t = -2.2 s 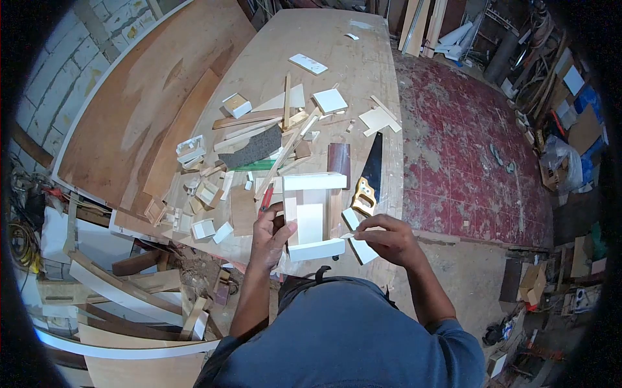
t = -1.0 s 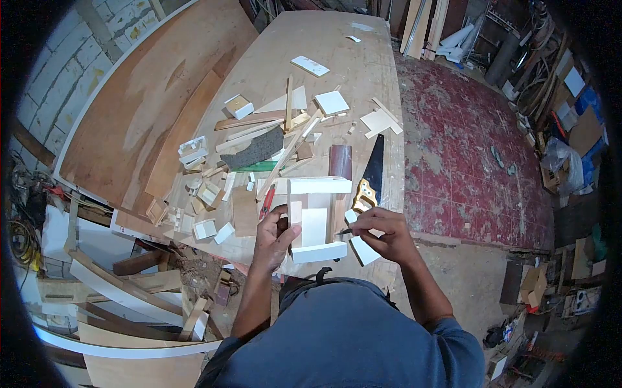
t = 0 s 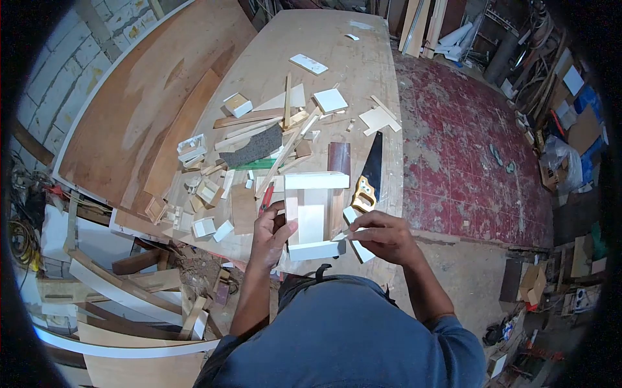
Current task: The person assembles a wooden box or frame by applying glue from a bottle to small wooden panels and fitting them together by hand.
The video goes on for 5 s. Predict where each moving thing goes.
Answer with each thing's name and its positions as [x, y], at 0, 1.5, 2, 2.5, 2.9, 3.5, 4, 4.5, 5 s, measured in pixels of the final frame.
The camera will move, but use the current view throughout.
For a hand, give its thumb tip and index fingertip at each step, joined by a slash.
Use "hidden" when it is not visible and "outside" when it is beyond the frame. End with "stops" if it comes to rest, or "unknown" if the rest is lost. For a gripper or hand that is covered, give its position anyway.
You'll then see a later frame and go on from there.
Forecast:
white and wood open box frame: [315, 215] [270, 221] [254, 229] [255, 236] [252, 238] [250, 233] [255, 256] [255, 262] [258, 267]
small metal blade: [341, 236] [339, 254] [274, 264] [260, 261] [256, 266] [258, 268] [248, 281] [245, 286] [244, 293]
left hand: [296, 223]/[293, 203] [253, 225]/[269, 221] [241, 235]/[251, 234] [244, 243]/[253, 244] [240, 245]/[251, 244] [239, 243]/[251, 240] [240, 264]/[248, 240] [242, 273]/[250, 243] [242, 278]/[255, 247]
right hand: [359, 239]/[353, 234] [350, 261]/[348, 253] [280, 270]/[282, 267] [266, 264]/[268, 260] [260, 267]/[262, 263] [264, 270]/[266, 265] [261, 285]/[253, 279] [257, 293]/[252, 288] [258, 301]/[251, 296]

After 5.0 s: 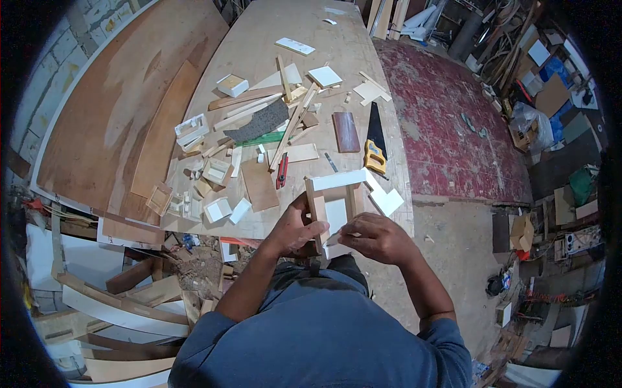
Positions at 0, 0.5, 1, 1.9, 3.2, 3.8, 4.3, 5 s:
white and wood open box frame: [336, 210] [334, 212] [328, 206] [327, 203] [309, 202] [296, 187] [277, 170] [285, 173]
small metal blade: [333, 239] [331, 238] [331, 237] hidden [379, 209] [332, 199] [311, 170] [301, 158]
left hand: [325, 225]/[323, 194] [321, 227]/[321, 195] [318, 223]/[310, 186] [316, 217]/[312, 184] [290, 215]/[298, 191] [275, 191]/[296, 184] [263, 182]/[285, 170] [300, 191]/[290, 166]
right hand: [350, 243]/[344, 239] [354, 245]/[341, 238] [345, 243]/[334, 232] [341, 242]/[335, 234] [391, 211]/[391, 205] [342, 202]/[343, 202] [324, 170]/[323, 169] [304, 169]/[307, 165]

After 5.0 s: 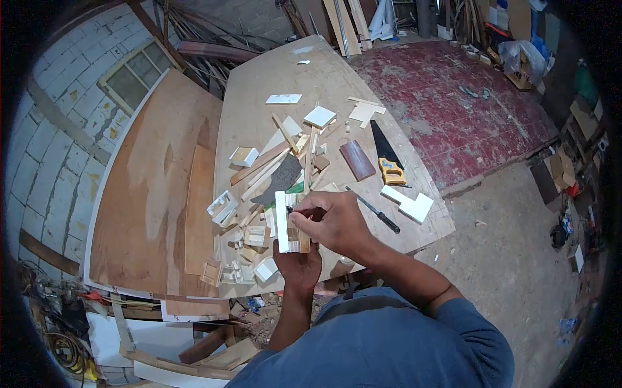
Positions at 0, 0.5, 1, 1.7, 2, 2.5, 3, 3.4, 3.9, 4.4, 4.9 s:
white and wood open box frame: [292, 223] [291, 218] [287, 221] [300, 236] [297, 235] [309, 227] [341, 207] [362, 189] [374, 175] [374, 168] [373, 181]
small metal blade: [292, 210] [296, 208] [335, 192] [321, 228] [317, 225] [329, 218] [372, 190] [395, 170] [403, 162] [407, 151] [421, 140]
left hand: [307, 233]/[296, 216] [291, 230]/[293, 217] [280, 243]/[270, 222] [281, 255]/[271, 227] [275, 253]/[272, 226] [284, 244]/[288, 219] [326, 217]/[311, 193] [355, 195]/[333, 175] [370, 179]/[343, 158] [374, 171]/[344, 153] [370, 184]/[350, 173]
right hand: [296, 217]/[300, 213] [309, 211]/[310, 210] [347, 201]/[342, 188] [332, 227]/[325, 226] [327, 222]/[325, 221] [336, 216]/[338, 217] [385, 186]/[378, 182] [407, 168]/[400, 163] [414, 162]/[407, 156] [418, 149]/[413, 145] [430, 141]/[424, 137]

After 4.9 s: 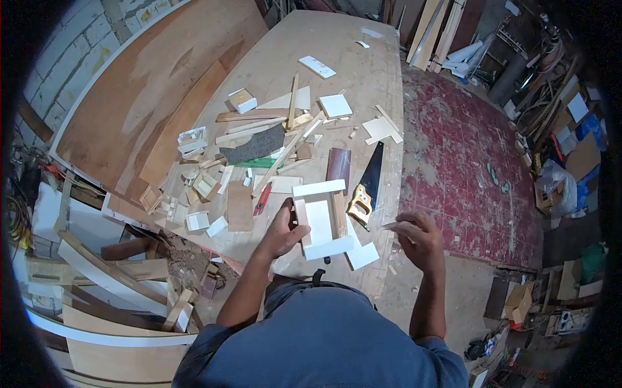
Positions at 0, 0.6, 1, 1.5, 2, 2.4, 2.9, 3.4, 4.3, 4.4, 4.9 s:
white and wood open box frame: [322, 219] [307, 244] [304, 240] [299, 240] stops
small metal blade: [389, 226] [392, 244] [385, 245] [380, 243] [355, 243] [319, 248] [300, 253] [275, 261] [281, 270] [280, 272] hidden
clear plastic glue cup: [266, 258] [266, 258] [266, 258] [266, 258] [266, 258] [266, 258] [266, 258] [270, 257] [270, 255] [268, 254] [248, 250]
left hand: [308, 228]/[301, 200] [300, 244]/[297, 247] [300, 237]/[290, 240] [302, 224]/[290, 212] [291, 233]/[286, 219] [242, 231]/[240, 215] [243, 260]/[240, 234] [268, 268]/[267, 245] [270, 264]/[266, 246] [268, 264]/[264, 247] [247, 258]/[239, 242]
right hand: [397, 233]/[393, 228] [397, 249]/[396, 243] [394, 246]/[394, 241] [389, 248]/[390, 246] [365, 249]/[365, 245] [329, 251]/[327, 244] [298, 257]/[302, 255] [276, 264]/[278, 258] [276, 281]/[277, 276] [275, 283]/[276, 278] [255, 268]/[258, 255]

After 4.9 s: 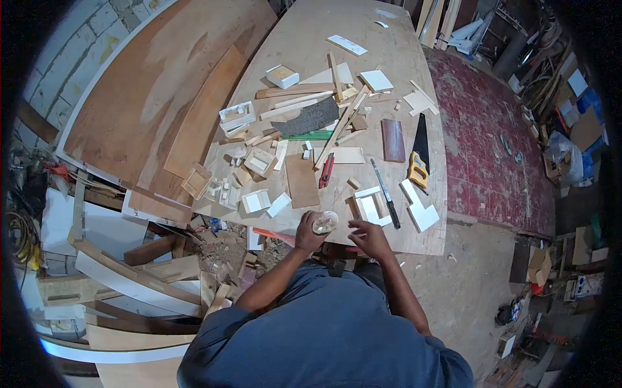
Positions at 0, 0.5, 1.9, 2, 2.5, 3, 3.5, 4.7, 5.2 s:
small metal blade: hidden hidden hidden hidden [359, 197] [351, 200] [360, 192] [376, 222] [381, 229]
clear plastic glue cup: [325, 223] [337, 226] [340, 227] [339, 230] [339, 225] [339, 226] [337, 221] [312, 211] [312, 213]
left hand: [331, 230]/[322, 214] [350, 242]/[333, 214] [351, 247]/[348, 206] [348, 245]/[346, 211] [352, 248]/[342, 196] [349, 249]/[334, 185] [353, 244]/[326, 180] [317, 222]/[306, 203] [259, 213]/[253, 190]
right hand: [351, 236]/[350, 223] [335, 232]/[336, 209] [337, 247]/[336, 210] [339, 248]/[339, 223] [332, 240]/[349, 191] [335, 243]/[340, 200] [333, 234]/[354, 182] [372, 231]/[370, 228] [381, 237]/[385, 229]

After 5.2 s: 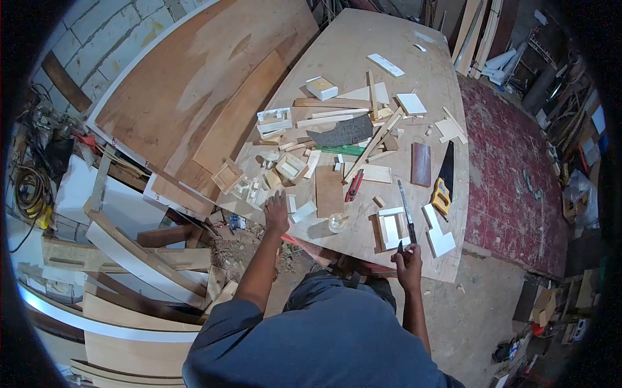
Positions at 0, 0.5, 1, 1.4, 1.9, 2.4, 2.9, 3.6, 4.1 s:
small metal blade: [400, 247] [388, 247] [346, 220] [351, 222] [337, 221] [333, 219] [335, 221] stops
small white wooden drawer box: [287, 204] [285, 209] [297, 222] [293, 227] [278, 224] [273, 231] [277, 229] stops
left hand: [284, 217]/[281, 193] [290, 211]/[274, 198] [304, 234]/[289, 213] [305, 245]/[294, 215] [294, 243]/[284, 215] [291, 247]/[282, 221] stops
right hand: [399, 255]/[405, 248] [391, 252]/[391, 251] [353, 221]/[352, 217] [353, 218]/[355, 218] [342, 222]/[344, 218] [336, 216]/[338, 217] [336, 221]/[340, 219] [337, 219]/[338, 217] [334, 223]/[335, 220]

